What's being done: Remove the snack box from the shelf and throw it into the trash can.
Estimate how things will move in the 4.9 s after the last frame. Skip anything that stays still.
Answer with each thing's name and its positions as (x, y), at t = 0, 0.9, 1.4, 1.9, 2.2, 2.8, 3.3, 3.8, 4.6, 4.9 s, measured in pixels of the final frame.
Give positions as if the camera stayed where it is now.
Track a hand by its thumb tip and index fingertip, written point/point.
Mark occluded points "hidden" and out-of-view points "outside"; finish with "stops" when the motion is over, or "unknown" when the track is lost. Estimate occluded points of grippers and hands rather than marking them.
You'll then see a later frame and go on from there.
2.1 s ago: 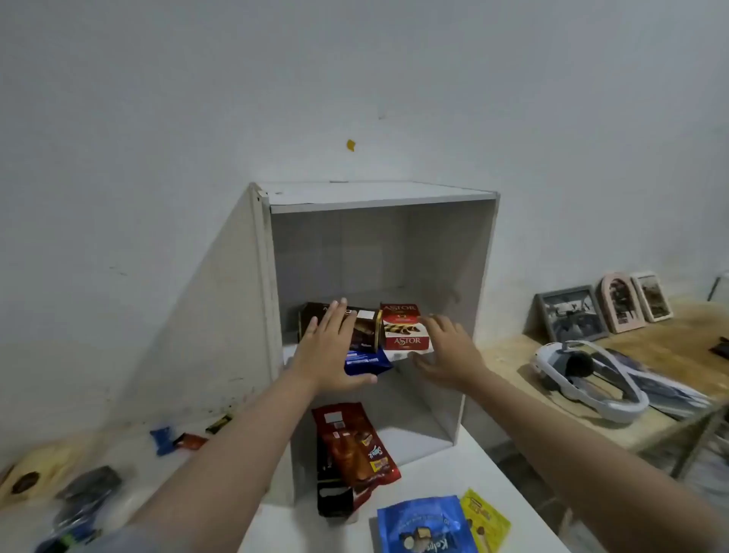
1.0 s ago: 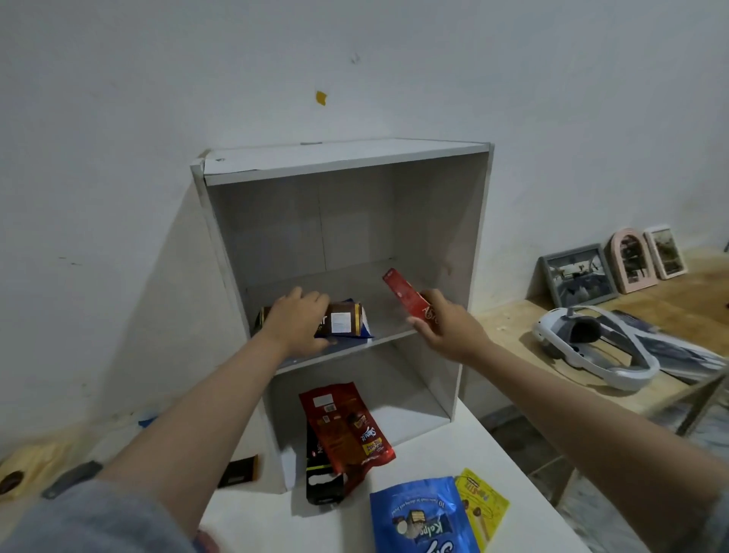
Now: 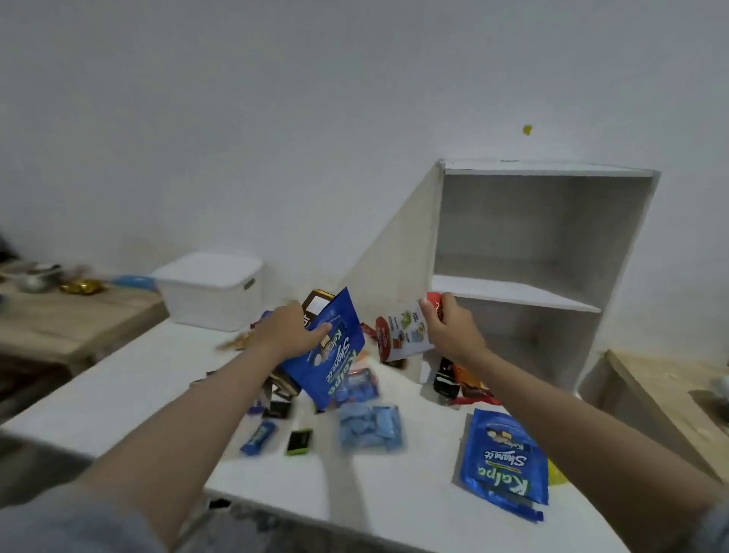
red Astor snack box: (408, 330) outside outside hidden hidden hidden hidden hidden hidden hidden
blue and brown snack pouches: (325, 348) outside outside outside outside stops
blue Kalpa pouch and yellow packet: (507, 459) (507, 459) (507, 459) (507, 459) (507, 459) (507, 459) (507, 459) (507, 459) (496, 479) (498, 482)
left hand: (331, 323)/(303, 323) outside outside outside outside (36, 426)/(25, 452) (314, 347)/(305, 359) (468, 381)/(458, 392) (464, 360)/(446, 367) (459, 369)/(438, 368)
right hand: (420, 299)/(428, 312) outside outside outside outside (54, 418)/(85, 402) (335, 351)/(351, 347) (525, 427)/(550, 437) (503, 435)/(539, 478) (504, 438)/(544, 465)

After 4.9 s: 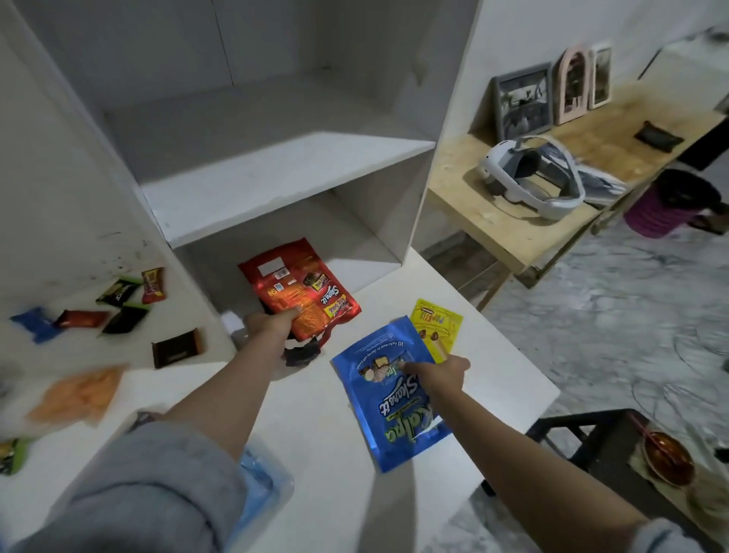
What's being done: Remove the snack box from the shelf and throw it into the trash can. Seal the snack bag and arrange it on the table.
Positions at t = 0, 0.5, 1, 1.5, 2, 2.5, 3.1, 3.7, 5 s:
red and black snack pouches: (301, 294) (295, 335) outside hidden hidden outside outside outside hidden
blue Kalpa pouch and yellow packet: (395, 388) (407, 386) (339, 525) outside outside outside outside outside hidden
left hand: (301, 309)/(270, 320) (307, 379)/(276, 378) outside unknown
right hand: (400, 365)/(444, 362) (435, 363)/(440, 382) outside/(386, 552) unknown

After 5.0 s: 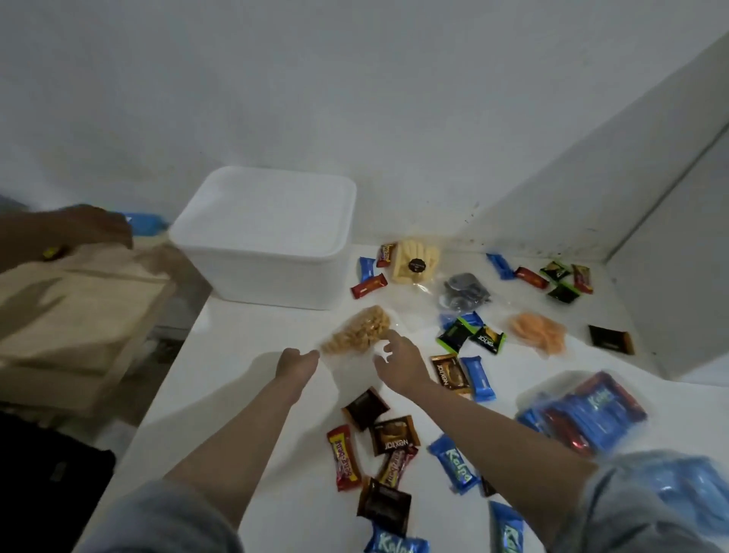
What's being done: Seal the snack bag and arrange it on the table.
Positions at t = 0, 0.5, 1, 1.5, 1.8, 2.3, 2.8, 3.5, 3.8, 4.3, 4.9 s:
clear bag of golden snacks: (360, 331) (363, 326) (379, 338) (400, 301) (381, 299) (365, 290) (366, 296) (357, 300) (355, 295) (366, 301) (359, 300)
left hand: (316, 352)/(301, 356) (326, 340)/(327, 340) (349, 302)/(348, 288) (385, 261)/(393, 262) (382, 240)/(389, 249) (366, 226)/(371, 235) (367, 237)/(368, 244) (352, 240)/(351, 247) (344, 232)/(341, 242) (359, 251)/(356, 253) (351, 246)/(348, 251)
right hand: (376, 357)/(378, 338) (351, 347)/(351, 338) (394, 298)/(389, 301) (451, 270)/(450, 265) (407, 247)/(412, 236) (383, 237)/(388, 241) (379, 240)/(380, 249) (359, 244)/(365, 251) (370, 245)/(375, 250) (375, 255)/(377, 257) (368, 250)/(371, 249)

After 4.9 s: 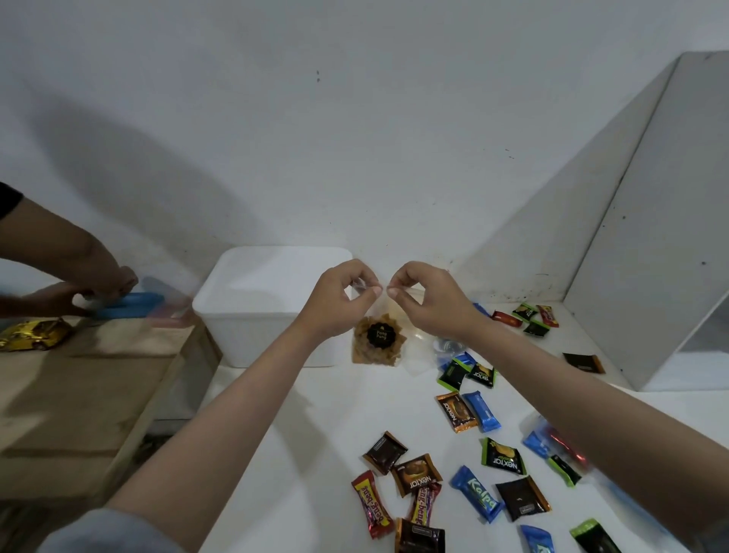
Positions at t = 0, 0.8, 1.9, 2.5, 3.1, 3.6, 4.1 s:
clear bag of golden snacks: (380, 335) (388, 340) (391, 346) (385, 364) (396, 367) (389, 368) (389, 373)
left hand: (376, 287)/(376, 291) (386, 293)/(384, 297) (391, 296)/(389, 301) (384, 317)/(384, 309) (399, 333)/(397, 344) (393, 336)/(393, 341) (386, 343)/(388, 346)
right hand: (390, 289)/(391, 289) (401, 293)/(406, 296) (400, 299)/(418, 305) (398, 321)/(407, 324) (392, 345)/(402, 349) (393, 344)/(395, 348) (397, 344)/(397, 342)

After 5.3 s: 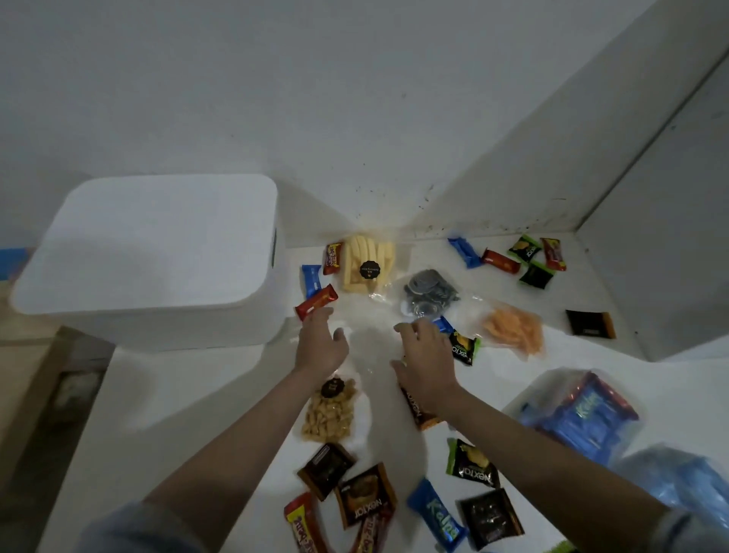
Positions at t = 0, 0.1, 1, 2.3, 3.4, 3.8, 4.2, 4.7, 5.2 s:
clear bag of dark snacks: (428, 293) (428, 293) (392, 333) (341, 371) (329, 402) (331, 380) (338, 403) (346, 408) (347, 388)
left hand: (341, 328)/(330, 307) (357, 314)/(351, 294) (325, 275)/(327, 269) (308, 330)/(303, 338) (280, 346)/(269, 369) (293, 354)/(287, 370) (302, 385)/(293, 393) (312, 388)/(306, 380) (302, 397)/(301, 400)
right hand: (395, 370)/(401, 335) (400, 370)/(404, 339) (432, 275)/(425, 278) (328, 351)/(334, 348) (341, 350)/(355, 354) (329, 360)/(343, 351) (331, 370)/(342, 375) (349, 382)/(361, 378) (357, 365)/(386, 384)

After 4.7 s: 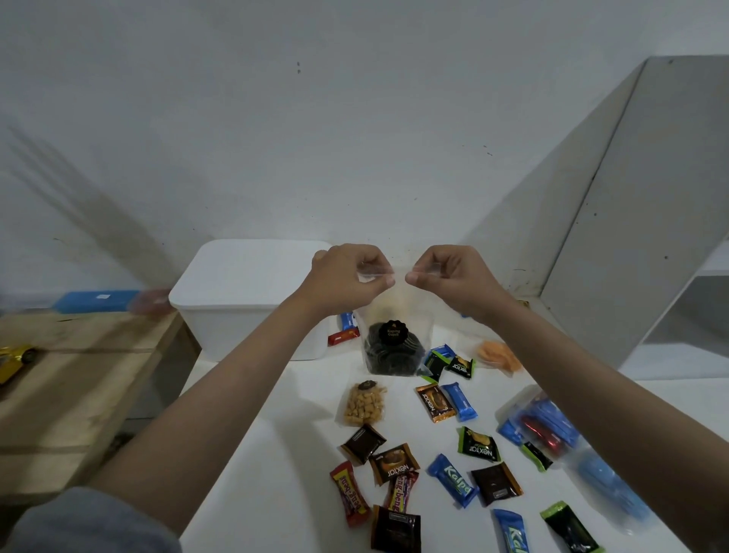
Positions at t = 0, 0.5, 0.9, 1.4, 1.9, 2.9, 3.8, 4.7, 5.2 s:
clear bag of dark snacks: (394, 340) (395, 326) (384, 335) (362, 338) (359, 350) (353, 350) (368, 361) (414, 412) (433, 408)
left hand: (395, 276)/(392, 275) (396, 270)/(393, 275) (362, 275)/(359, 264) (341, 276)/(340, 258) (340, 294)/(339, 308) (353, 315)/(355, 318) (355, 324)/(360, 330) (421, 380)/(405, 371) (371, 341)/(362, 336)
right hand: (410, 276)/(414, 278) (410, 279)/(425, 278) (407, 272)/(410, 280) (395, 278)/(396, 283) (365, 309)/(370, 315) (360, 326)/(359, 329) (372, 334)/(367, 334) (430, 374)/(435, 374) (422, 344)/(430, 327)

